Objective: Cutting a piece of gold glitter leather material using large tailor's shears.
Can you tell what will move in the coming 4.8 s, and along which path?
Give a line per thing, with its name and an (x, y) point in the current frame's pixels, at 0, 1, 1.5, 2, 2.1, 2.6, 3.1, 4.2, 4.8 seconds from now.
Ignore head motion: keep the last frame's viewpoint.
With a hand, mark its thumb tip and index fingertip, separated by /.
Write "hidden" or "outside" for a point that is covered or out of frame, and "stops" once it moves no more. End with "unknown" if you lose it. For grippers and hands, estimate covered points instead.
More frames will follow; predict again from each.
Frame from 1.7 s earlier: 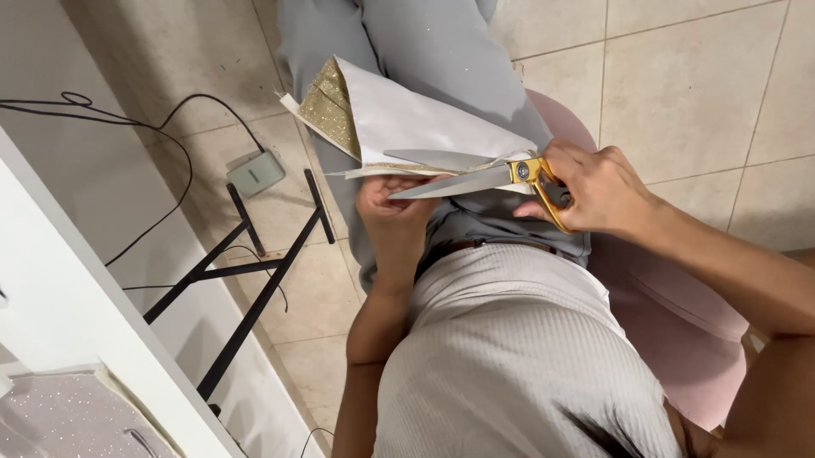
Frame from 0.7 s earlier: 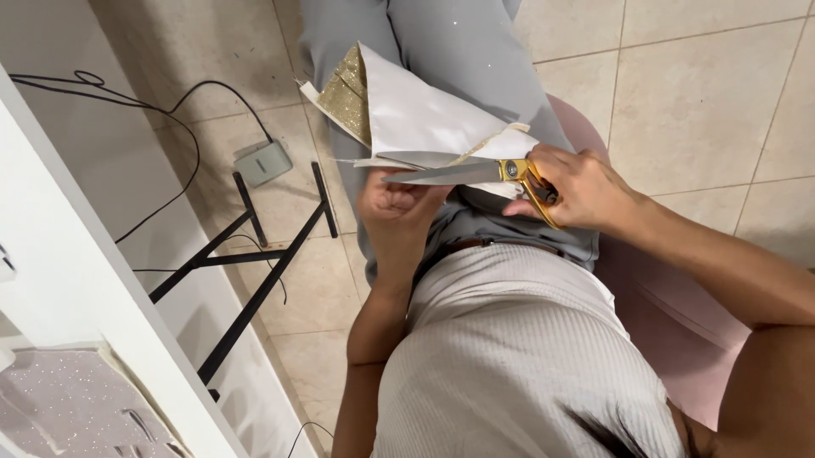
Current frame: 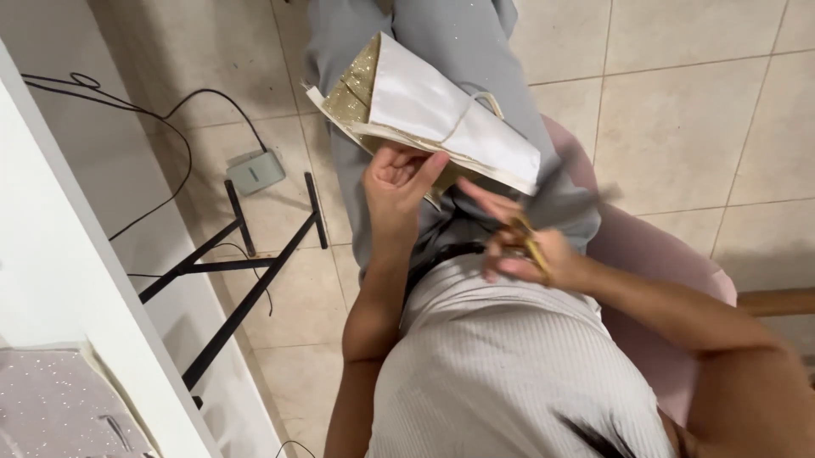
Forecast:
gold-handled tailor's shears: (526, 224) (489, 170) (504, 163) (572, 184) (570, 184) (549, 176) (524, 172) (510, 173) (498, 176)
gold glitter leather piece with white lining: (427, 114) (417, 114) (417, 114) (417, 123) (419, 121) (423, 123) (424, 130) stops
thin trimmed leather strip: (467, 108) (465, 110) (467, 106) (463, 118) (463, 117) (468, 120) (475, 126) stops
left hand: (448, 158)/(427, 140) (423, 144)/(406, 128) (401, 152)/(406, 150) (399, 151)/(403, 146) (402, 151)/(408, 148) (417, 159)/(411, 152) (433, 172)/(416, 169) (439, 185)/(415, 171) (439, 194)/(416, 186)
right hand: (495, 262)/(477, 241) (457, 221)/(448, 150) (476, 218)/(459, 150) (581, 234)/(619, 213) (578, 231)/(614, 213) (556, 221)/(580, 186) (533, 223)/(536, 176) (512, 210)/(538, 181) (499, 216)/(525, 188)

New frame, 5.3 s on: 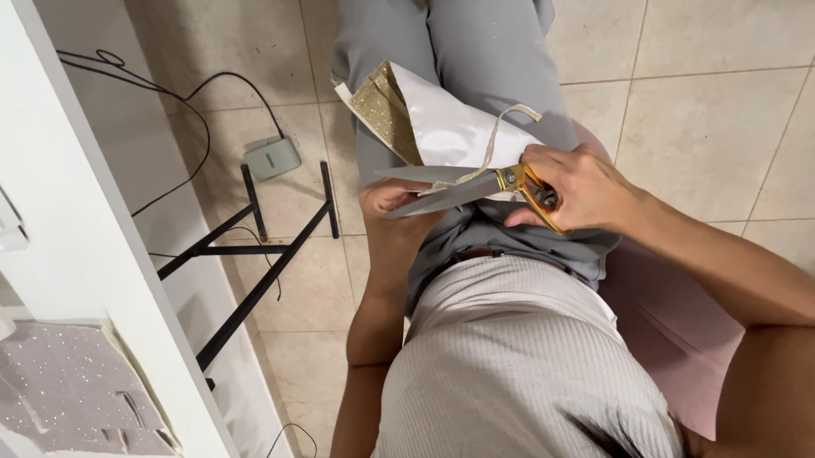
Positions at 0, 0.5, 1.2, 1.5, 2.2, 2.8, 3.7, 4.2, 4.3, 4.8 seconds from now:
gold-handled tailor's shears: (507, 179) (568, 206) (493, 183) (485, 189) (571, 196) (579, 193) (524, 165) (510, 168) (510, 169) (499, 170)
thin trimmed leather strip: (495, 127) (473, 126) (482, 113) (480, 113) (479, 113) (480, 116) (486, 114) stops
left hand: (458, 203)/(436, 186) (416, 150)/(408, 147) (435, 168)/(427, 165) (424, 156)/(410, 158) (412, 166)/(417, 170) (413, 168)/(418, 172) (436, 190)/(431, 190) (440, 198)/(424, 194) (437, 200)/(423, 195) (429, 200)/(421, 200)
right hand: (506, 227)/(530, 188) (559, 261)/(577, 236) (461, 237)/(443, 162) (451, 242)/(437, 165) (568, 252)/(604, 231) (582, 244)/(623, 221) (527, 202)/(566, 158) (516, 204)/(543, 167) (517, 204)/(544, 167) (507, 213)/(533, 172)

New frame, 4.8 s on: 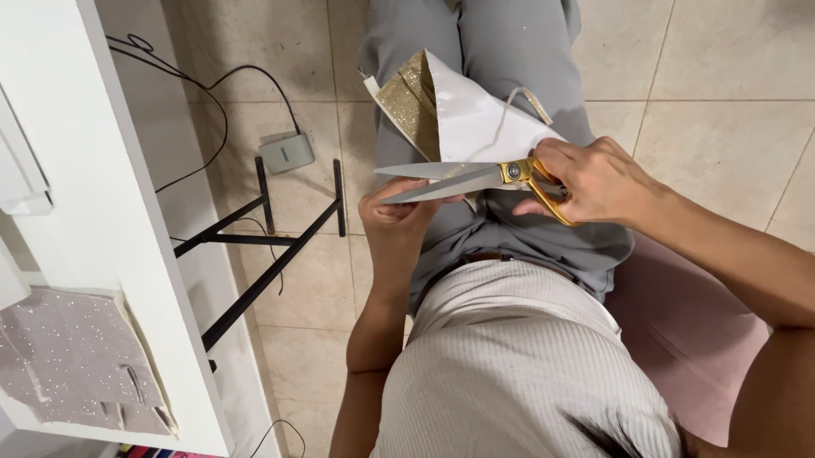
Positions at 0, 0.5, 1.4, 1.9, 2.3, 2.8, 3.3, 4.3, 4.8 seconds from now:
gold-handled tailor's shears: (511, 172) (526, 231) (598, 185) (613, 128) (599, 131) (650, 121) (654, 127) (631, 130) (617, 121)
gold glitter leather piece with white lining: (461, 122) (459, 143) (459, 143) (441, 118) (436, 129) (509, 172) (466, 135) (84, 342) (113, 373)
thin trimmed leather strip: (506, 109) (477, 92) hidden hidden hidden hidden hidden hidden hidden
left hand: (442, 193)/(434, 194) (367, 162)/(362, 147) outside (456, 184)/(469, 158) (492, 173)/(513, 157) (473, 191)/(512, 207) (434, 206)/(465, 203) outside outside
right hand: (517, 214)/(544, 175) (547, 275)/(546, 239) (569, 232)/(577, 221) (570, 174)/(577, 182) (566, 176)/(579, 186) (611, 167)/(614, 175) (609, 170)/(613, 181) (598, 166)/(602, 173) (574, 162)/(577, 172)

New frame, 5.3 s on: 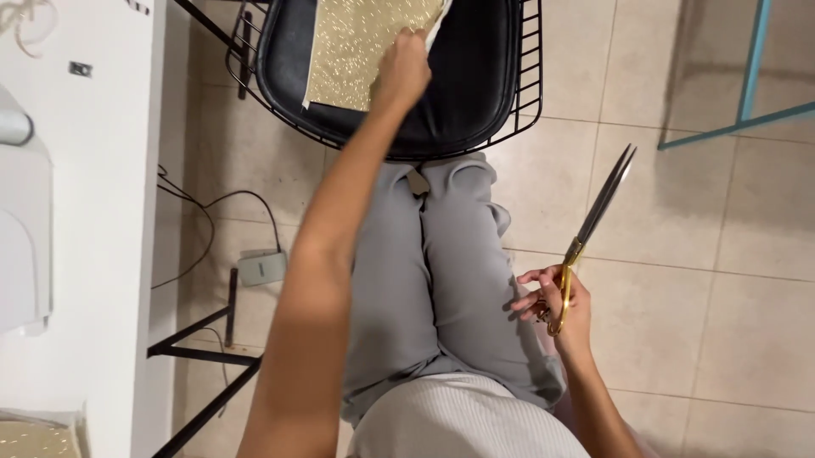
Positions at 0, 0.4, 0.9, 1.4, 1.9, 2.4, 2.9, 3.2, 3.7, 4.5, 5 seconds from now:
gold-handled tailor's shears: (574, 249) (584, 223) (493, 274) (525, 292) (534, 282) (493, 360) (506, 360) (552, 313) (538, 348) stops
gold glitter leather piece with white lining: (363, 51) (382, 58) (332, 296) (396, 252) (407, 256) (413, 262) stops
left hand: (415, 59)/(422, 39) (388, 3)/(370, 32) (329, 284)/(339, 269) (450, 289)/(442, 265) (467, 284)/(449, 254) (493, 310)/(484, 298) (489, 309)/(483, 299) (482, 311)/(474, 302) (484, 314)/(465, 292) (485, 320)/(471, 298) (488, 325)/(473, 302)
right hand: (542, 274)/(541, 280) (556, 255)/(543, 253) (476, 323)/(461, 299) (483, 328)/(502, 318) (488, 319)/(506, 320) (493, 340)/(502, 338) (503, 335)/(515, 345) (525, 360)/(557, 344) (527, 394)/(557, 375) stops

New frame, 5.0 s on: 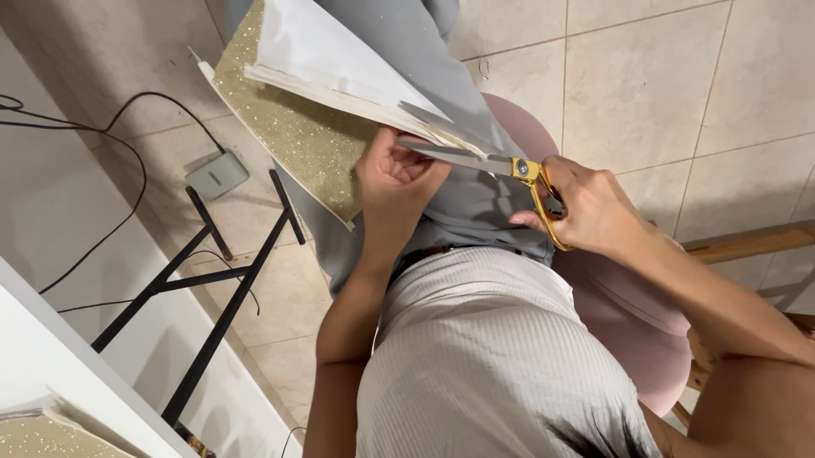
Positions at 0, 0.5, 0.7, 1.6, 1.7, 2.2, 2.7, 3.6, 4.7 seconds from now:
gold-handled tailor's shears: (521, 169) (516, 171) (508, 173) (540, 127) (522, 110) (528, 120) (523, 127) (540, 193) (561, 203)
gold glitter leather piece with white lining: (326, 92) (325, 97) (325, 98) (329, 101) (327, 110) (331, 114) (326, 112) (319, 117) (315, 119)
left hand: (452, 154)/(428, 130) (456, 161)/(430, 131) (452, 169)/(428, 148) (446, 161)/(421, 158) (441, 164)/(417, 163) (448, 154)/(420, 143) (384, 154)/(344, 128) (388, 163)/(365, 145) (386, 164)/(351, 135)
right hand: (514, 221)/(547, 193) (507, 216)/(540, 199) (500, 223)/(532, 197) (485, 189)/(506, 186) (464, 170)/(488, 176) (453, 168)/(480, 175) (448, 173)/(476, 182) (545, 252)/(577, 229) (572, 260)/(563, 204)

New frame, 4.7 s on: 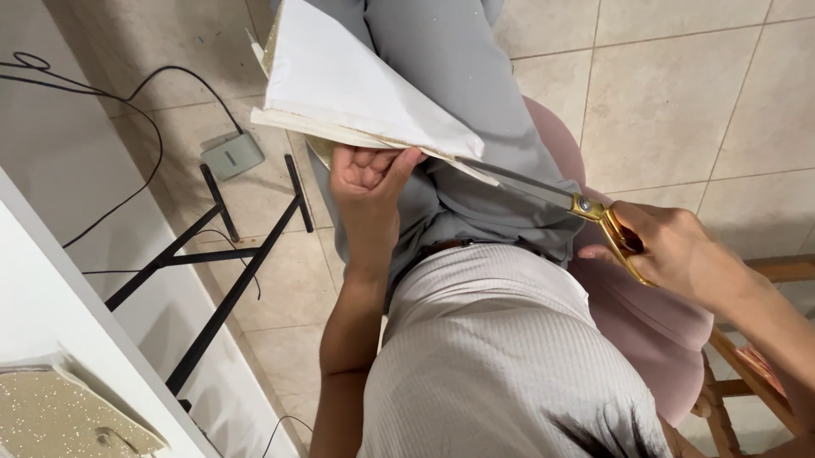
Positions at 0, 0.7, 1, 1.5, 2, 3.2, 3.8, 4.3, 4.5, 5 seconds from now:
gold-handled tailor's shears: (583, 206) (587, 201) (577, 195) (560, 190) (536, 192) (530, 193) (522, 194) (509, 186) (547, 204) (505, 195)
gold glitter leather piece with white lining: (346, 99) (347, 99) (352, 100) (355, 111) (360, 115) (361, 125) (358, 128) (366, 110) (368, 101) (368, 98)
left hand: (414, 150)/(380, 120) (414, 153)/(378, 117) (424, 159)/(391, 126) (432, 173)/(423, 157) (447, 185)/(432, 170) (450, 202)/(418, 164) (446, 201)/(415, 175) (442, 189)/(414, 178) (426, 161)/(393, 159) (453, 160)/(427, 136)
right hand: (589, 263)/(585, 206) (591, 254)/(622, 223) (583, 248)/(615, 217) (560, 237)/(590, 201) (532, 234)/(570, 206) (525, 241)/(556, 206) (518, 237)/(547, 206) (508, 237)/(529, 202) (551, 256)/(550, 229) (469, 247)/(462, 162)

